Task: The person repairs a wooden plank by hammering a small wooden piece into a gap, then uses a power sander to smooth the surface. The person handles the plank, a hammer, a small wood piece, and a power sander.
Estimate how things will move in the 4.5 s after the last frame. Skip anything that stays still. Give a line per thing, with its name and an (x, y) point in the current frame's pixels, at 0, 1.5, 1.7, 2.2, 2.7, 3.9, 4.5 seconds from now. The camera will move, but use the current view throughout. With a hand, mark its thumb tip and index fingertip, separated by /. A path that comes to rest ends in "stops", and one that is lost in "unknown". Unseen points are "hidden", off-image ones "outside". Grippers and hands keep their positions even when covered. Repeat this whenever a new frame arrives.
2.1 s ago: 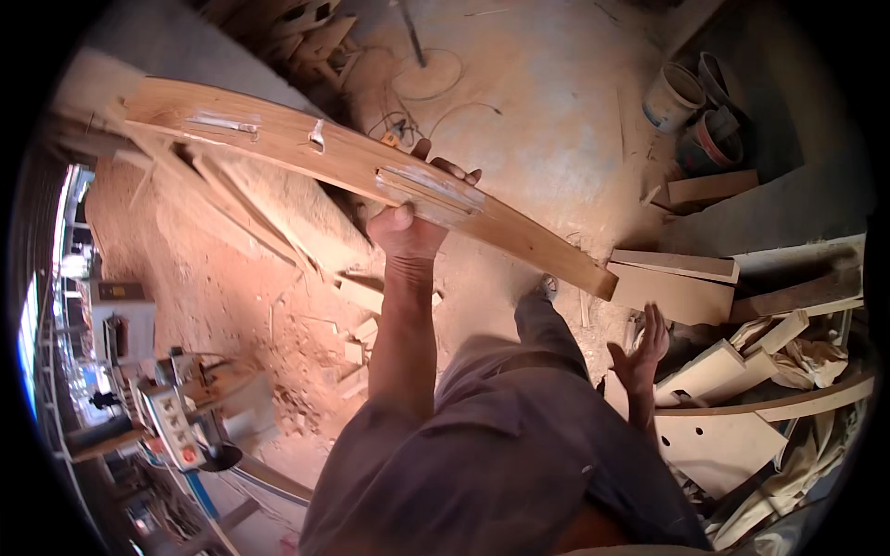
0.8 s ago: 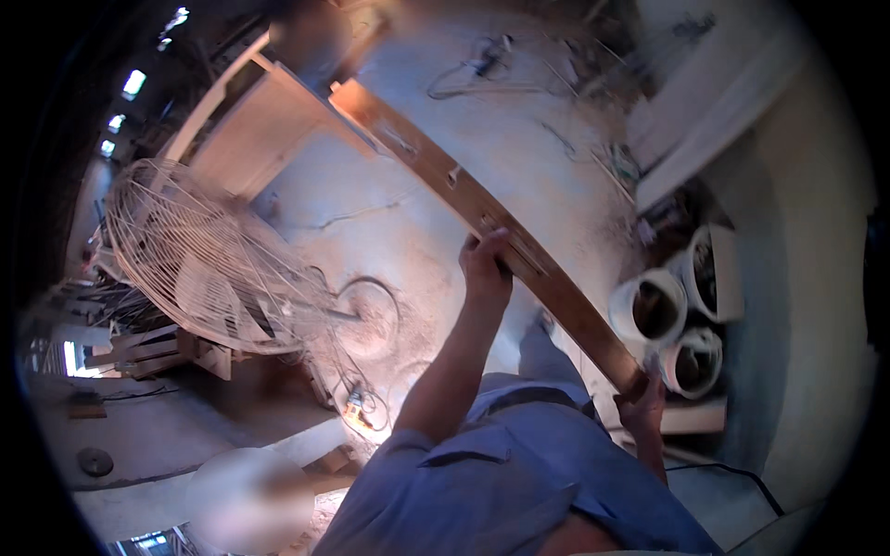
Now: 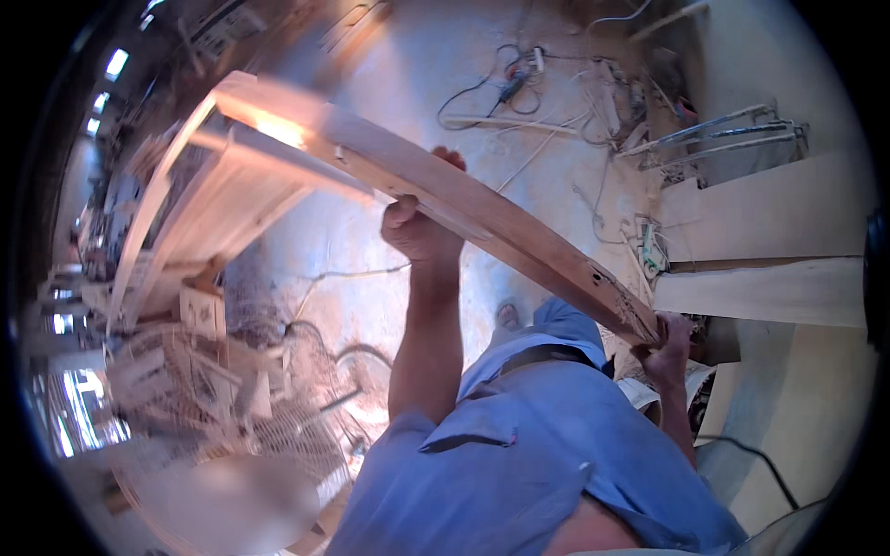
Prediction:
long wooden plank with mortise slots: (448, 195) outside outside outside outside outside outside
left hand: (402, 200)/(419, 146) outside outside outside outside outside outside
right hand: (635, 343)/(654, 317) outside outside outside outside outside outside

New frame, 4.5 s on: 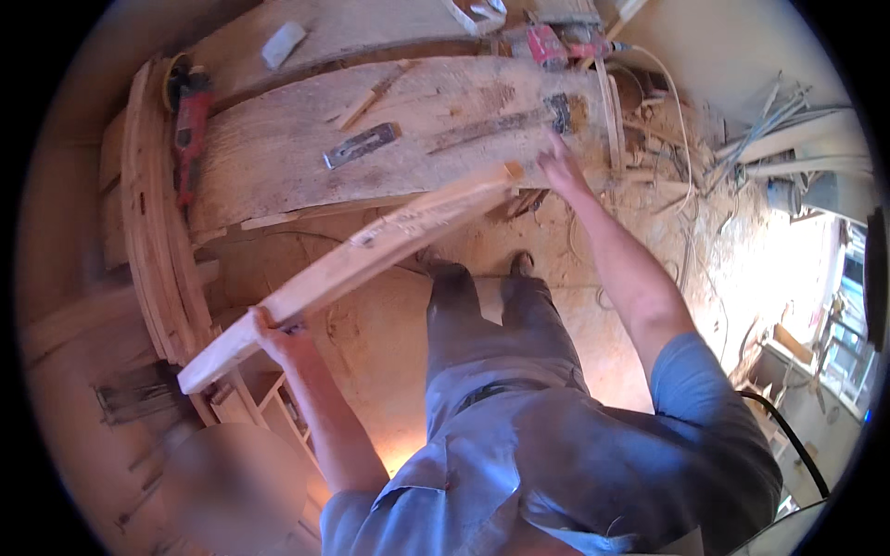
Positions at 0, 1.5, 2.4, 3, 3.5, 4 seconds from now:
long wooden plank with mortise slots: (355, 259) (446, 137) (449, 144) stops
hatchet-style hammer with wooden handle: (517, 122) (607, 192) (593, 155) (596, 153) (590, 154) (589, 150)
left hand: (249, 311)/(257, 304) (486, 151)/(473, 115) (506, 169)/(486, 126) stops
right hand: (541, 155)/(546, 126) (590, 212)/(601, 209) (579, 184)/(592, 168) stops

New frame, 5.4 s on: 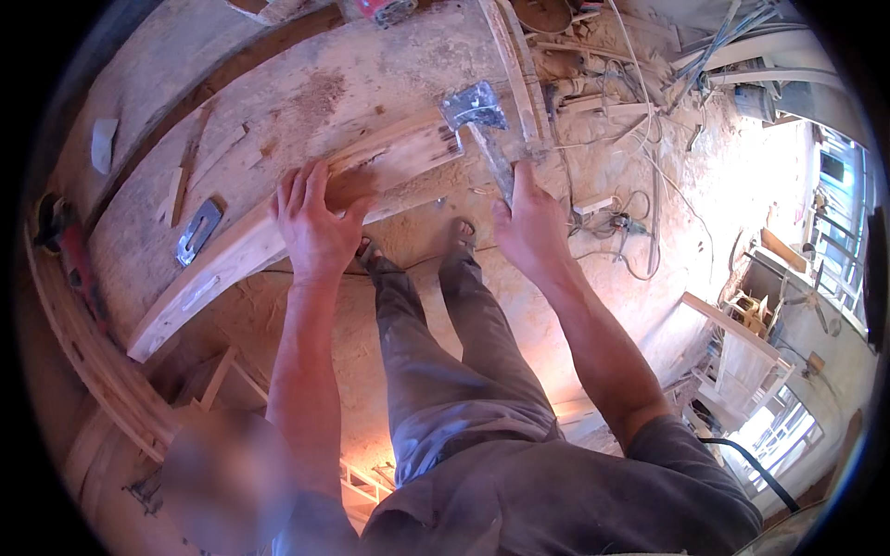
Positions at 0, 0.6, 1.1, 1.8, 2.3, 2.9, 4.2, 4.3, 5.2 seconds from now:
hatchet-style hammer with wooden handle: (492, 156) (472, 155) (434, 149) (520, 108) (492, 100) (492, 100) (492, 100) (492, 100) (506, 116)
thin wood shim: (220, 153) (220, 153) (220, 153) (226, 155) (231, 157) (412, 149) (389, 128) (381, 132) hidden
left hand: (363, 200)/(325, 164) (360, 187)/(319, 146) (374, 186)/(329, 143) (237, 159)/(237, 134) (226, 167)/(231, 154) (270, 151)/(262, 144) (273, 156)/(273, 156) (274, 154)/(272, 154) (347, 208)/(348, 213)
right hand: (495, 201)/(515, 170) (481, 204)/(498, 170) (451, 197)/(462, 165) (521, 133)/(529, 113) (470, 197)/(473, 160) (465, 138)/(456, 132) (440, 127)/(439, 137) (427, 125)/(424, 129) (516, 173)/(523, 131)

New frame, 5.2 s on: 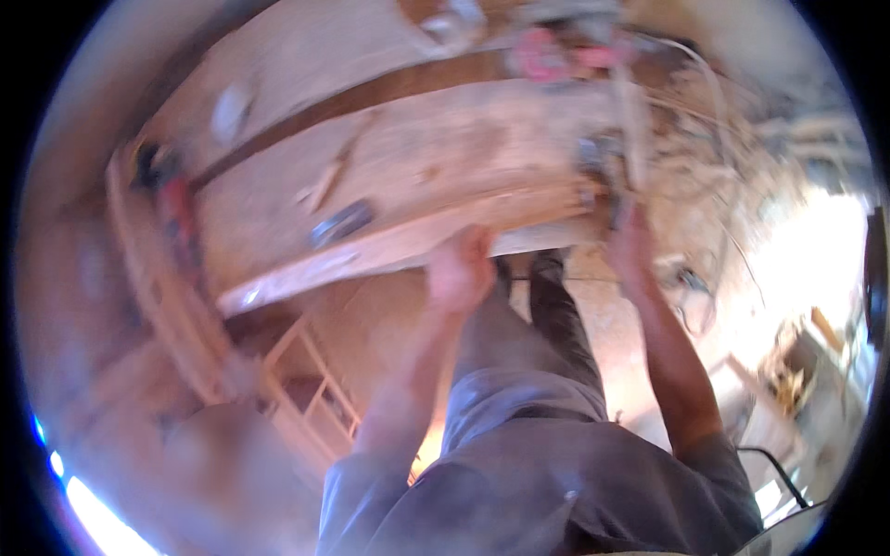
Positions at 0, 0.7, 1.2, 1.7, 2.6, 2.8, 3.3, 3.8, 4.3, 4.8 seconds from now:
hatchet-style hammer with wooden handle: (616, 183) (651, 270) (612, 243) (620, 242) (612, 203) stops
thin wood shim: hidden hidden hidden (595, 212) (574, 222) (555, 223) (564, 229) (577, 215) (559, 220) (554, 241)
pointed wood splinter: hidden hidden hidden hidden hidden hidden hidden (490, 166) (458, 171) (458, 171)
left hand: (485, 240)/(483, 243) (595, 218)/(588, 229) (586, 219)/(574, 225) (591, 224)/(578, 228) (554, 234)/(553, 232) (548, 233)/(561, 241) (555, 235)/(565, 246) (500, 188)/(492, 183) (567, 224)/(572, 243) (558, 249)/(558, 266)
right hand: (614, 233)/(627, 198) (634, 278)/(639, 281) (607, 263)/(617, 252) (612, 258)/(621, 248) (591, 233)/(595, 226) (568, 244)/(572, 239) (586, 219)/(577, 225) (588, 224)/(579, 224) (568, 231)/(563, 236) (559, 257)/(561, 261)

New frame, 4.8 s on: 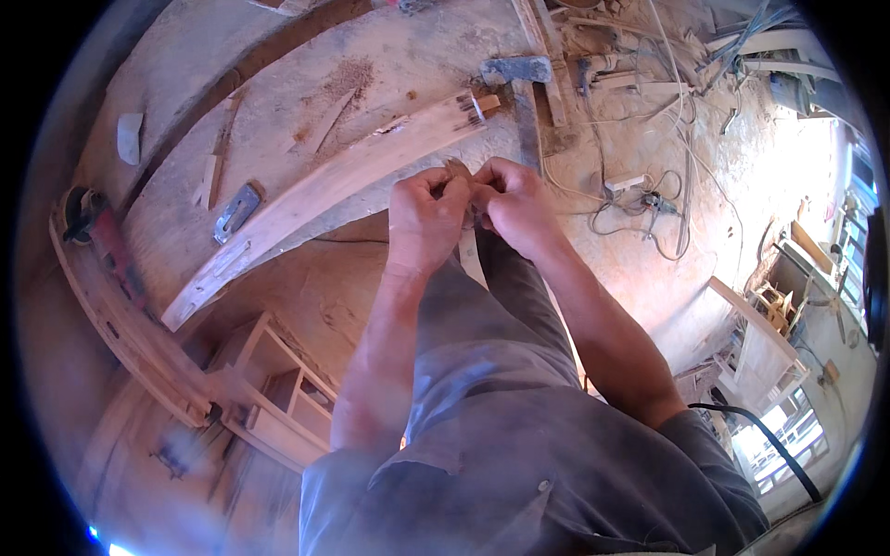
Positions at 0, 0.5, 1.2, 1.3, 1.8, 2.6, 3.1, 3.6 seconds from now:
hatchet-style hammer with wooden handle: (526, 120) (526, 120) (613, 155) (617, 163) (608, 180) (584, 180) (582, 180) (586, 186)
thin wood shim: (459, 171) (493, 151) (513, 119) (514, 121) (509, 119) (531, 113) (524, 123) (530, 123)
left hand: (462, 179)/(468, 199) (489, 153)/(491, 169) (524, 131)/(508, 118) (522, 134)/(506, 117) (527, 117)/(524, 121) (544, 116)/(529, 111) (545, 124)/(537, 126) (545, 120)/(533, 119)
right hand: (471, 190)/(476, 194) (541, 168)/(562, 145) (591, 205)/(598, 196) (592, 208)/(596, 198) (587, 215)/(588, 213) (570, 220)/(580, 204) stops

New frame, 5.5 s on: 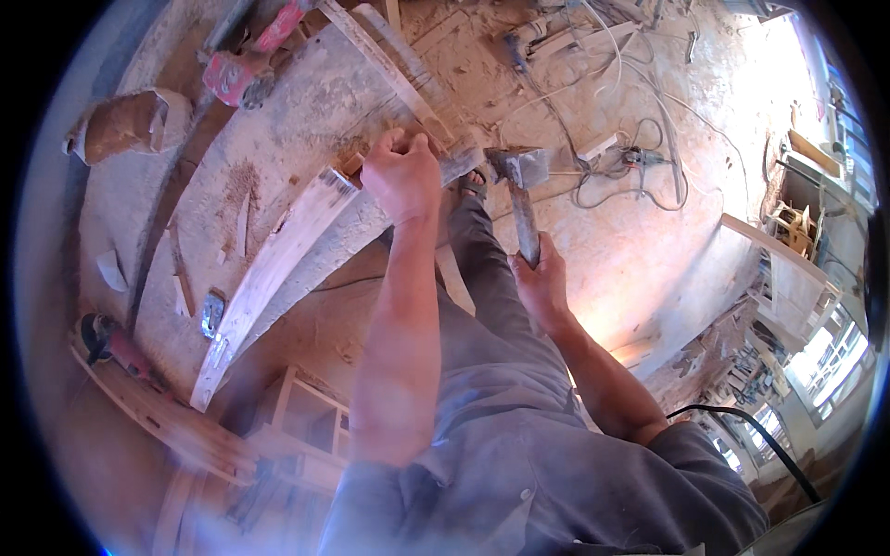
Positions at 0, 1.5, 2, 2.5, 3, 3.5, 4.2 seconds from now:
hatchet-style hammer with wooden handle: (524, 215) (526, 204) (434, 179) (410, 168) stops
thin wood shim: (403, 142) (431, 125) (382, 224) (351, 242) (317, 254) (325, 300) (313, 293)
left hand: (418, 141)/(407, 139) (431, 144)/(438, 116) (389, 232)/(389, 225) (343, 250)/(345, 248) (292, 260)/(316, 259) (316, 279)/(328, 288) (293, 270)/(311, 279)
right hand: (514, 257)/(523, 243) (517, 249)/(528, 239) (436, 211)/(447, 203) (370, 247)/(372, 242) (337, 250)/(339, 248) (315, 281)/(311, 284) (326, 293)/(313, 294)

